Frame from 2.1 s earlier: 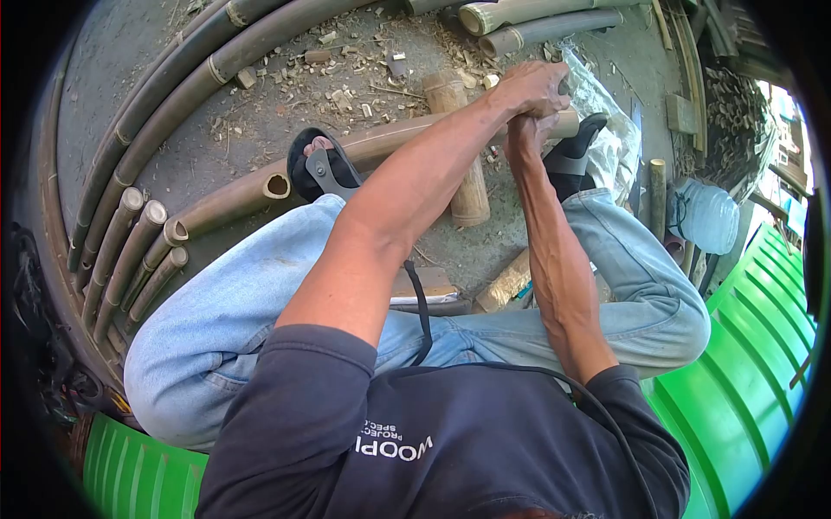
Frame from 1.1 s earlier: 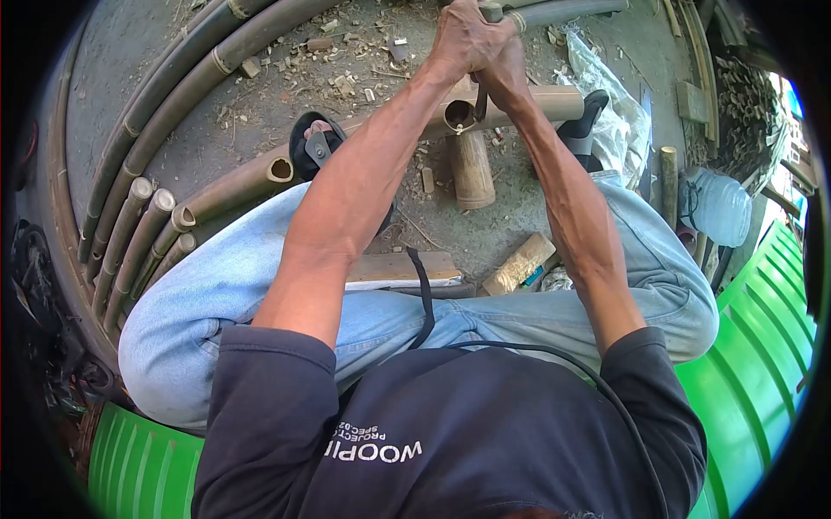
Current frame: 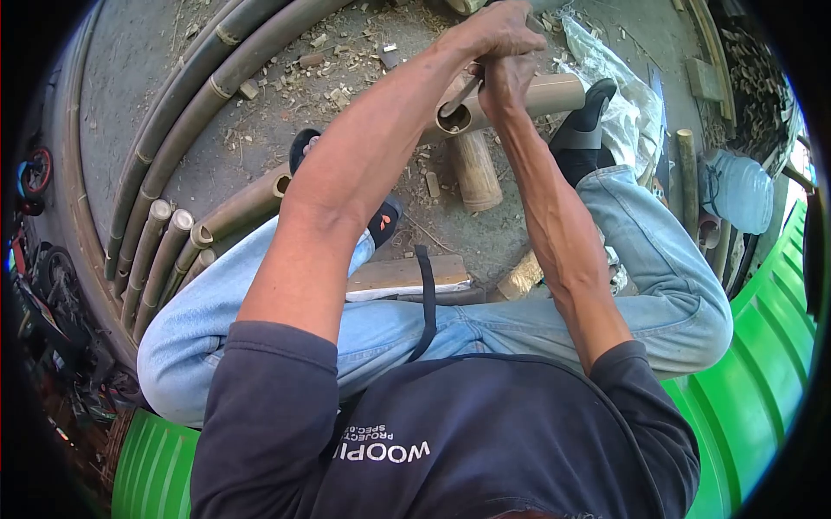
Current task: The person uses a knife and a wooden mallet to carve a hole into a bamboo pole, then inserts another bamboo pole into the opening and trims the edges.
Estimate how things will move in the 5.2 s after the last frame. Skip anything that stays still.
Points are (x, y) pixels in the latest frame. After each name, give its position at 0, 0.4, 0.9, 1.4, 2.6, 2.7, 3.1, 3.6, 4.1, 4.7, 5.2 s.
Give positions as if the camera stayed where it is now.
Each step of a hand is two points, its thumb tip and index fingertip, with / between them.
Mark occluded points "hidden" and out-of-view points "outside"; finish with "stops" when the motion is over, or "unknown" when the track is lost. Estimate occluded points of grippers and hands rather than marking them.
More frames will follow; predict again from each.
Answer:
curved knife with wooden handle: (475, 80) (432, 86) (452, 88) (361, 84) (455, 85) (442, 91) (360, 79) (557, 24) (556, 127) (467, 177) (486, 151)
left hand: (539, 43)/(526, 27) (424, 15)/(401, 17) (504, 22)/(479, 2) (374, 66)/(359, 79) (504, 30)/(478, 19) (455, 20)/(425, 20) (364, 63)/(356, 74) (268, 116)/(268, 81) (305, 202)/(290, 174) (310, 185)/(297, 157) (309, 182)/(297, 154)
right hand: (483, 32)/(485, 35) (399, 50)/(405, 61) (444, 36)/(442, 42) (383, 108)/(384, 99) (455, 32)/(454, 31) (416, 44)/(415, 43) (382, 109)/(389, 105) (526, 30)/(533, 7) (565, 136)/(562, 101) (450, 194)/(477, 151) (484, 168)/(485, 117)

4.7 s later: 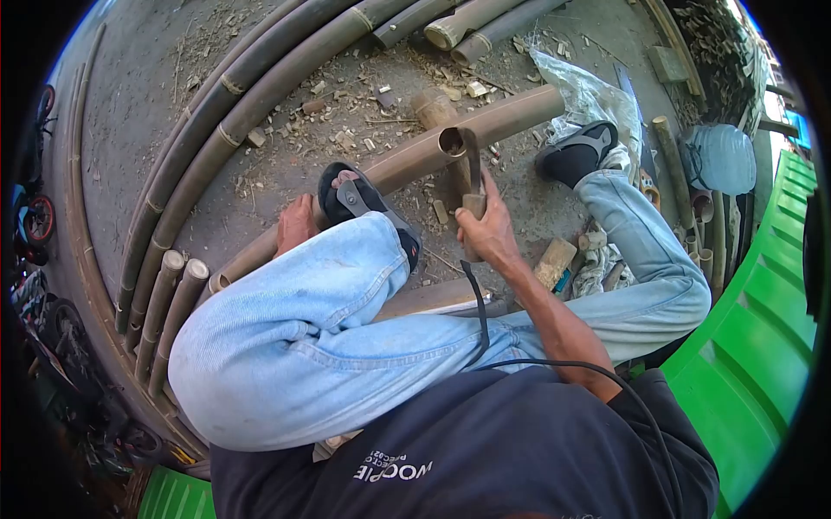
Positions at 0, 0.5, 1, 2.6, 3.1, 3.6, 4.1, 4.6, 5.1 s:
curved knife with wooden handle: (474, 192) (486, 169) (479, 166) (477, 165) (438, 163) (506, 168) (512, 167) (519, 173) (519, 173)
slim greenish bamboo pole: (418, 14) (418, 14) (418, 14) (418, 14) (418, 14) (418, 14) (418, 14) outside outside
right hand: (461, 209)/(479, 168) (487, 184)/(480, 138) (477, 186)/(479, 143) (488, 181)/(482, 163) (425, 149)/(427, 154) (506, 184)/(513, 162) (508, 187)/(522, 170) (686, 172)/(685, 144) (726, 196)/(731, 155)

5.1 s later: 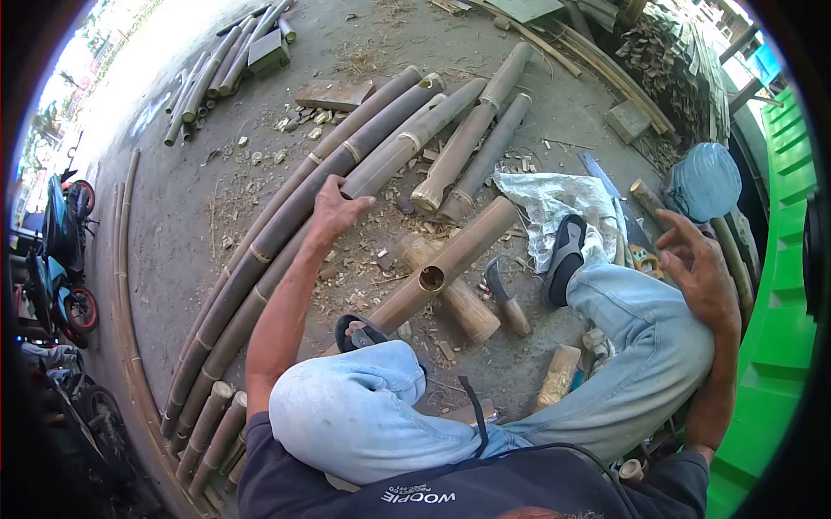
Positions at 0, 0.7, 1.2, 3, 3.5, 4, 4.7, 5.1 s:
curved knife with wooden handle: (506, 300) (506, 300) (506, 300) (506, 300) (506, 300) (506, 300) (514, 288) (520, 285)
slim greenish bamboo pole: (415, 134) (309, 169) (311, 198) (472, 243) (527, 185) (526, 153) (522, 173) (522, 173)
left hand: (375, 200)/(349, 186) (243, 26)/(217, 25) outside unknown
right hand: (665, 260)/(661, 215) (666, 256)/(661, 203) (660, 254)/(654, 212) (581, 291)/(588, 202) (525, 228)/(543, 212) (539, 193)/(551, 180) (520, 310)/(527, 290) (529, 295)/(540, 275)

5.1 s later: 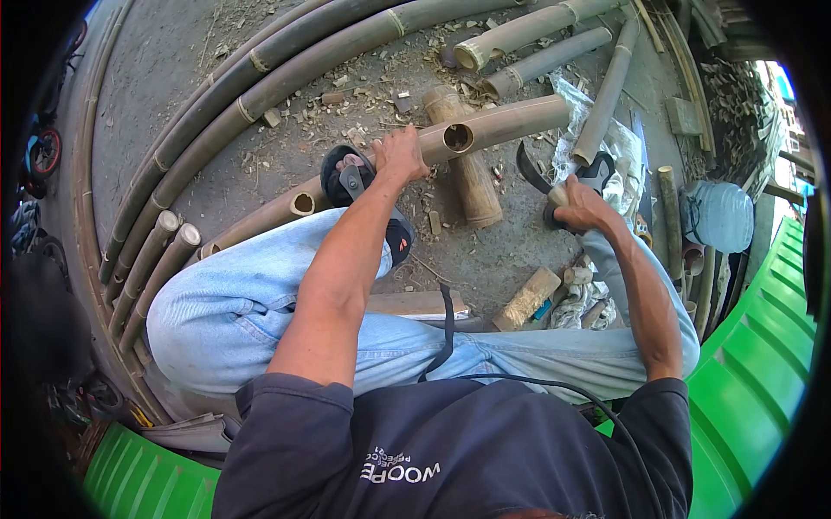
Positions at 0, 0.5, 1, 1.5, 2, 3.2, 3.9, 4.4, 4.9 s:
curved knife with wooden handle: (551, 189) (488, 180) (487, 172) (496, 164) (490, 173) (463, 177) (468, 186) (485, 180) (504, 165)
left hand: (425, 173)/(409, 137) (465, 154)/(430, 133) (473, 150)/(431, 139) (471, 149)/(428, 137) (455, 159)/(430, 136) (459, 149)/(427, 135) (473, 148)/(428, 136) (480, 144)/(431, 136) (479, 139)/(431, 137)
right hand: (556, 203)/(570, 190) (485, 195)/(495, 164) (488, 185)/(488, 160) (500, 180)/(491, 159) (484, 193)/(489, 159) (456, 190)/(466, 167) (466, 184)/(471, 177) (487, 173)/(479, 163) (503, 156)/(488, 153)

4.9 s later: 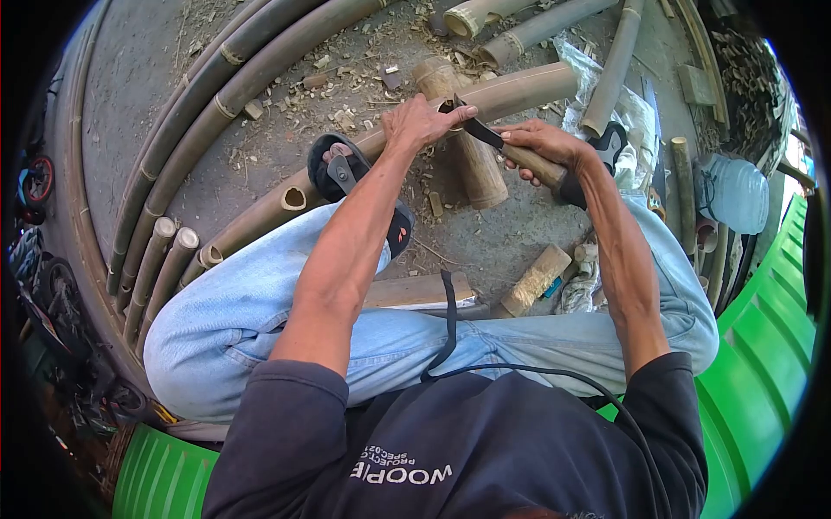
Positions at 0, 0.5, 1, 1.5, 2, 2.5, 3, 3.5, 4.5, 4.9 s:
curved knife with wooden handle: (506, 145) (503, 138) (481, 184) (461, 189) (475, 180) (506, 163) (514, 149) (511, 141) (543, 183) (536, 196)
bamboo pole with carved holes: (373, 145) (374, 145) (370, 148) (372, 148) (366, 149) (371, 149) (368, 148) (368, 144) (364, 158) (346, 170)
left hand: (477, 116)/(424, 115) (461, 132)/(418, 109) (437, 147)/(416, 111) (450, 149)/(426, 112) (461, 148)/(420, 107) (485, 148)/(431, 100) (486, 140)/(432, 101) (479, 138)/(433, 101) (411, 136)/(407, 106) (403, 161)/(394, 123)
right hand: (505, 135)/(487, 131) (502, 135)/(485, 124) (482, 191)/(484, 160) (455, 193)/(458, 169) (475, 195)/(482, 160) (507, 163)/(514, 180) (507, 150)/(524, 167) (499, 136)/(510, 148) (562, 219)/(539, 189) (532, 225)/(522, 187)

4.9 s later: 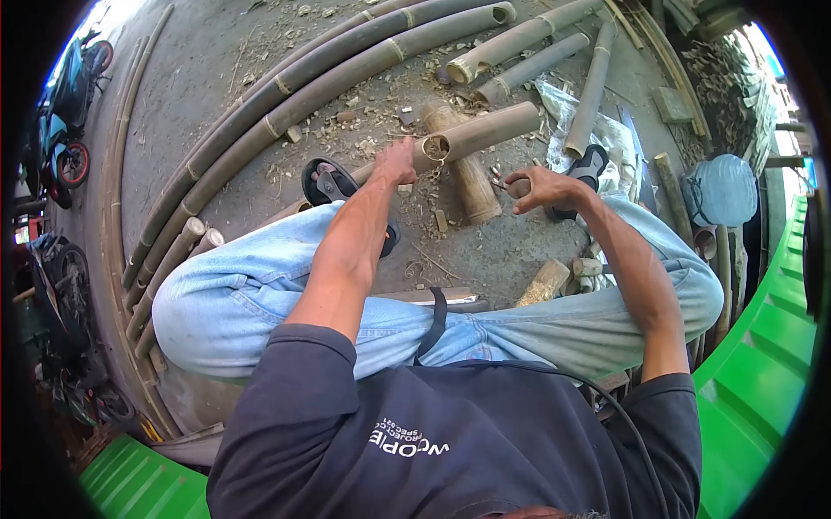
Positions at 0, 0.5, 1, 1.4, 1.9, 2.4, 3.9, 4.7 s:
curved knife with wooden handle: (519, 188) (521, 138) (493, 67) (468, 97) (410, 124) (432, 121) (436, 114) (454, 124)
left hand: (413, 178)/(406, 146) (413, 179)/(407, 150) (412, 173)/(406, 144) (419, 158)/(408, 144) (358, 84)/(356, 105) (409, 67)/(401, 71) (433, 59)/(420, 60) (491, 88)/(487, 76)
right hand: (518, 210)/(509, 185) (507, 125)/(519, 123) outside/(478, 6) (434, 60)/(445, 63) (361, 117)/(367, 114) (395, 97)/(404, 91) (412, 87)/(420, 93) (454, 80)/(463, 85)

